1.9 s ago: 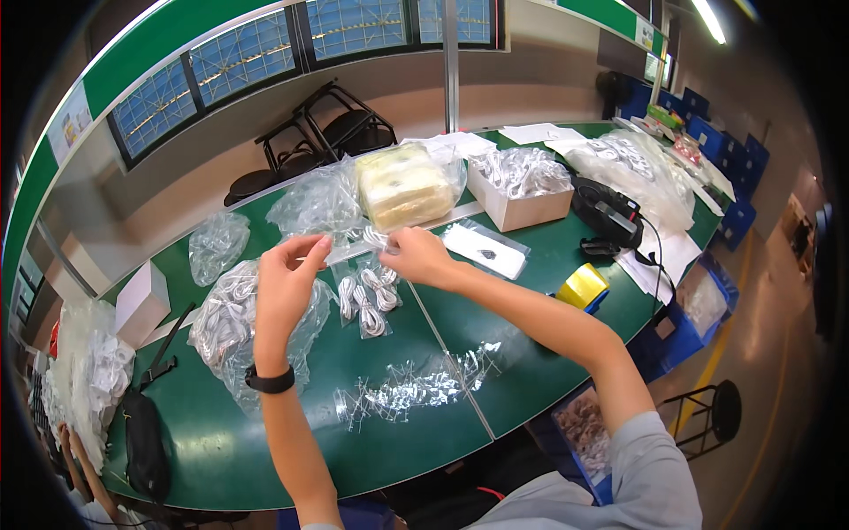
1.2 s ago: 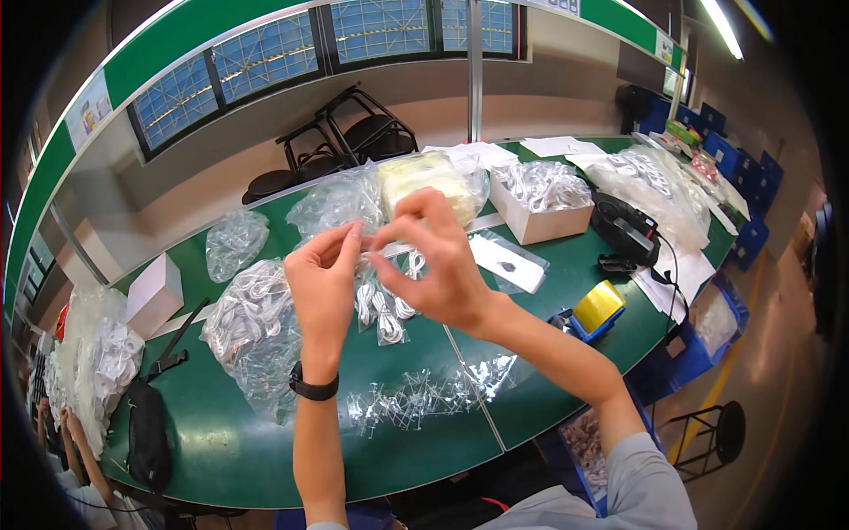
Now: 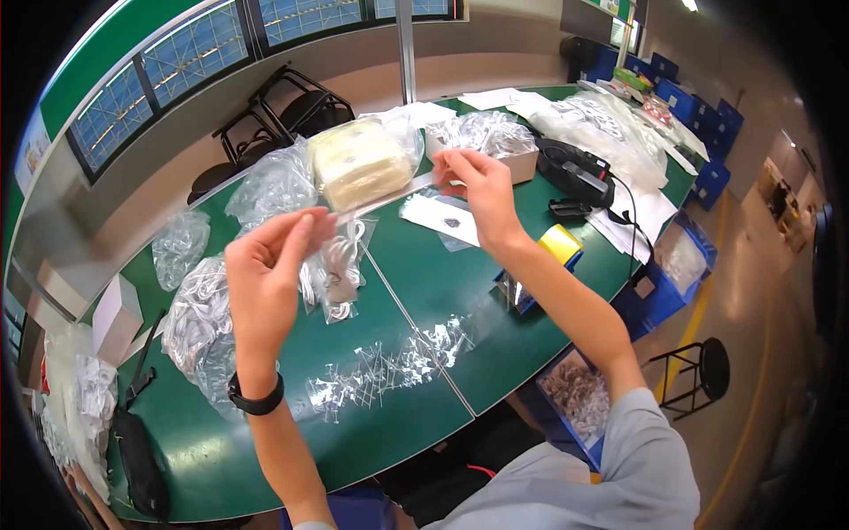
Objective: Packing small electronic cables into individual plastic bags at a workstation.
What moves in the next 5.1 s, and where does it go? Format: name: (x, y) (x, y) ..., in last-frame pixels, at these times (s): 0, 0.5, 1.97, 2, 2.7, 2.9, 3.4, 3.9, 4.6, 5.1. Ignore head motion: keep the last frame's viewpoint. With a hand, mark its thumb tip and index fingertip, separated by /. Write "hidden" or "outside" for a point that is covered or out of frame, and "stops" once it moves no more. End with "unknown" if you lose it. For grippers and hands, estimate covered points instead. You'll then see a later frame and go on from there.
white coiled cable in clear bag: (341, 262) (339, 272) (337, 268) (338, 268) (385, 262) (377, 270) (425, 333) (419, 327) (411, 283) hidden
left hand: (308, 224)/(324, 214) (313, 227)/(329, 220) (315, 233)/(330, 224) (317, 233)/(332, 224) (341, 240)/(349, 226) (330, 239)/(339, 223) (349, 316)/(360, 311) (347, 325)/(368, 300) (379, 258)/(376, 247) (301, 236)/(303, 226)
right hand: (449, 155)/(435, 165) (457, 341)/(466, 337) (493, 311)/(475, 293) (486, 314)/(469, 296) (385, 227)/(383, 222) (393, 226)/(384, 214) (455, 281)/(430, 289) (440, 289)/(431, 282) (427, 240)/(425, 237) (476, 144)/(478, 141)

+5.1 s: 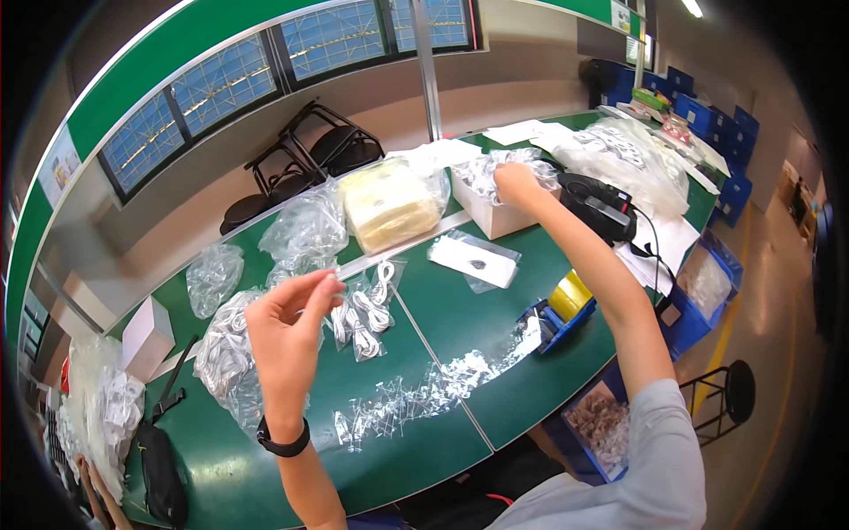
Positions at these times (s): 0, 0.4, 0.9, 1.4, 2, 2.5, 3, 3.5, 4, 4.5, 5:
white coiled cable in clear bag: (383, 280) (383, 280) (362, 285) (360, 271) (361, 301) (361, 301) (377, 306) (399, 318) (386, 317) (380, 317) (374, 318)
left hand: (330, 283)/(332, 273) (312, 274)/(316, 265) (362, 289)/(352, 274) (364, 275)/(356, 250) (348, 264)/(354, 250) (346, 262)/(350, 253) (369, 274)/(374, 262) (378, 268)/(383, 259) (364, 267)/(369, 258) unknown
right hand: (499, 181)/(500, 178) (403, 276)/(387, 267) (382, 275)/(375, 268) (364, 230)/(363, 214) (349, 251)/(344, 252) (358, 259)/(353, 251) (371, 262)/(371, 266) (488, 210)/(478, 221) (472, 378)/(472, 362) (488, 375)/(475, 354) (519, 307)/(496, 308)

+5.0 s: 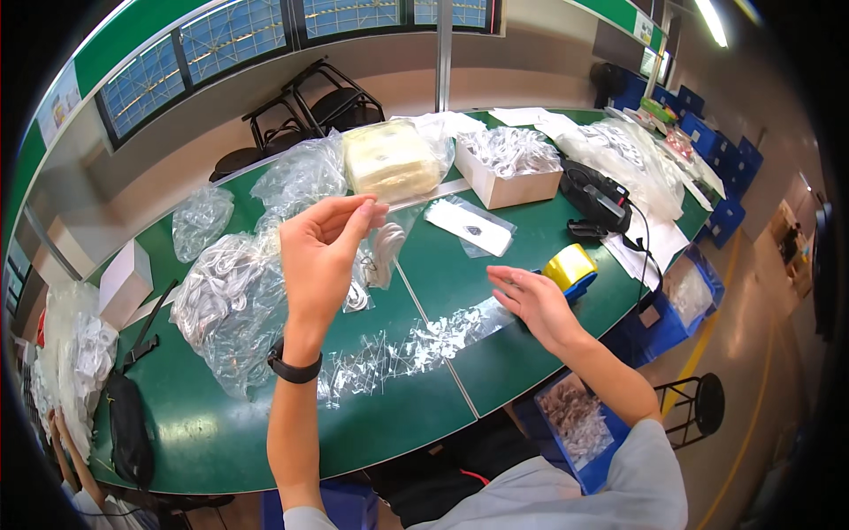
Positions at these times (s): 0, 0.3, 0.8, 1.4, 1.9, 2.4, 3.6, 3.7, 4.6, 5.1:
white coiled cable in clear bag: (386, 249) (403, 252) (433, 236) (424, 239) (424, 245) (451, 273) (476, 137) (492, 100) hidden hidden
white coiled cable in clear bag: (372, 269) (372, 269) (372, 269) (372, 269) (372, 269) (372, 269) (372, 269) (372, 269) (372, 269) (333, 215)
left hand: (368, 206)/(373, 198) (387, 213)/(392, 207) (399, 224)/(394, 195) (383, 211)/(393, 200) (385, 219)/(393, 195) (388, 264)/(407, 248) (396, 219)/(400, 216) (384, 216)/(391, 213) (321, 200)/(332, 200) (306, 192)/(321, 194)
right hand: (516, 274)/(492, 273) (458, 255)/(445, 235) (441, 199)/(430, 200) (449, 197)/(439, 195) (457, 207)/(445, 199) (493, 240)/(478, 236) (494, 117)/(499, 122) (501, 102)/(505, 106) (355, 251)/(366, 255) (341, 200)/(338, 205)

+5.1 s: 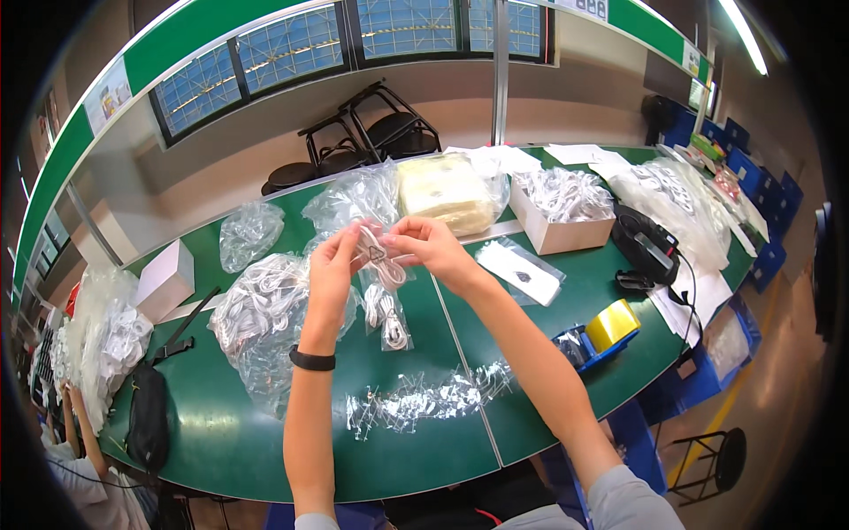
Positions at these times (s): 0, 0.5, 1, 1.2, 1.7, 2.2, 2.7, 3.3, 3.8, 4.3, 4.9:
white coiled cable in clear bag: (381, 260) (368, 259) (400, 285) (403, 287) (408, 290) (400, 289) (407, 291) (404, 295) (414, 306) stops
left hand: (355, 227)/(370, 229) (323, 226)/(338, 219) (374, 246)/(388, 248) (364, 243)/(380, 242) (373, 253)/(385, 249) (368, 248)/(374, 246) (376, 252)/(386, 252) (384, 244)/(401, 248) (394, 256)/(406, 260) stops
right hand: (389, 238)/(386, 242) (367, 254)/(368, 254) (381, 241)/(378, 229) (382, 241)/(379, 230) (384, 247)/(376, 236) (373, 228)/(367, 232) (406, 205)/(396, 211) (473, 362)/(479, 358) (486, 389)/(498, 385) (499, 388)/(514, 375) (514, 387)/(524, 365)

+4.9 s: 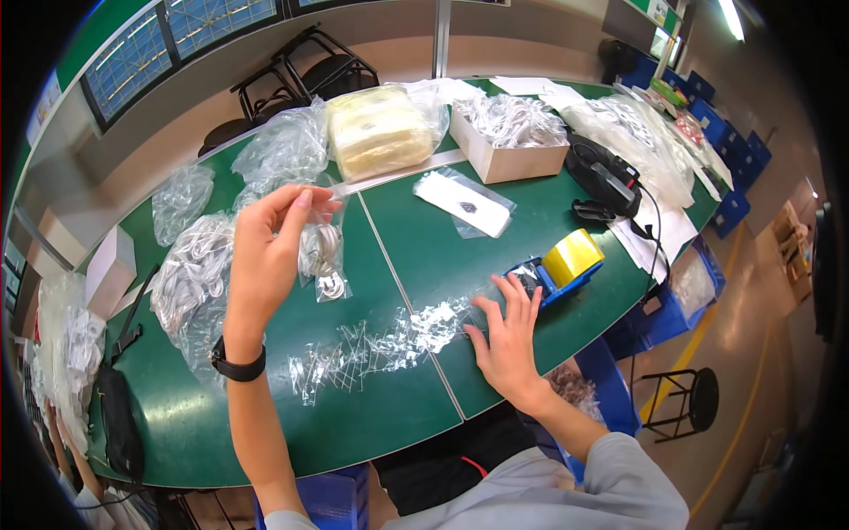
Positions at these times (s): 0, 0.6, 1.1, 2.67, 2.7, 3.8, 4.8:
white coiled cable in clear bag: (321, 246) (339, 253) (369, 257) (409, 248) (410, 249) (320, 217) (309, 232)
left hand: (307, 194)/(327, 198) (329, 204)/(345, 196) (354, 203)/(367, 193) (362, 217)/(367, 211) (360, 218)/(365, 211) (288, 185)/(293, 176) (262, 189)/(265, 182)
right hand: (470, 328)/(478, 304) (461, 337)/(463, 329) (389, 235)/(395, 214) (407, 212)/(410, 208) (403, 212)/(407, 207) (325, 192)/(336, 181) (324, 203)/(320, 175)

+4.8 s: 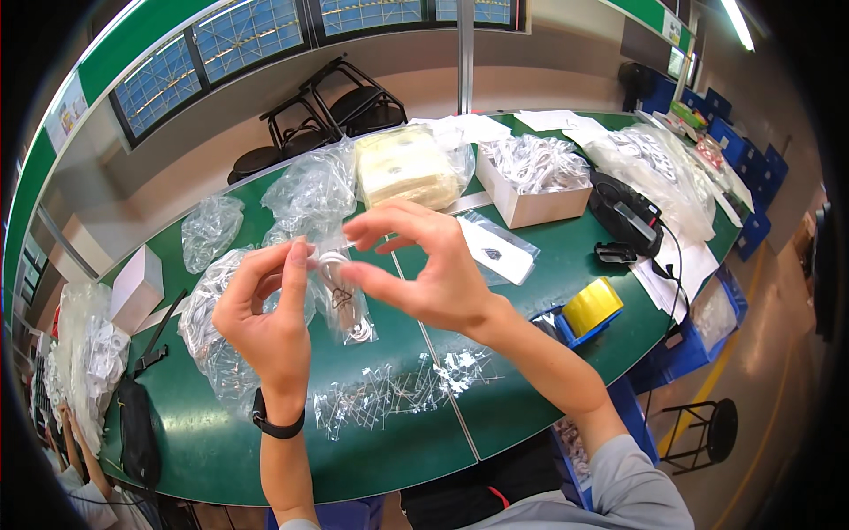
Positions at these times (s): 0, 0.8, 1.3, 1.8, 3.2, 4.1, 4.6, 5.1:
white coiled cable in clear bag: (340, 291) (388, 293) (384, 316) (378, 316) (372, 294) (425, 272) hidden hidden
left hand: (294, 249)/(297, 241) (321, 271)/(323, 249) (307, 292)/(306, 261) (309, 302)/(316, 291) (324, 287)/(310, 224) (319, 259)/(324, 250) (261, 228)/(290, 223) (299, 236)/(311, 228)
right hand: (354, 270)/(350, 239) (389, 231)/(376, 225) (408, 254)/(384, 254) (418, 276)/(384, 272) (400, 259)/(376, 239) (429, 218)/(426, 217) (493, 183)/(494, 180) (347, 304)/(368, 300)

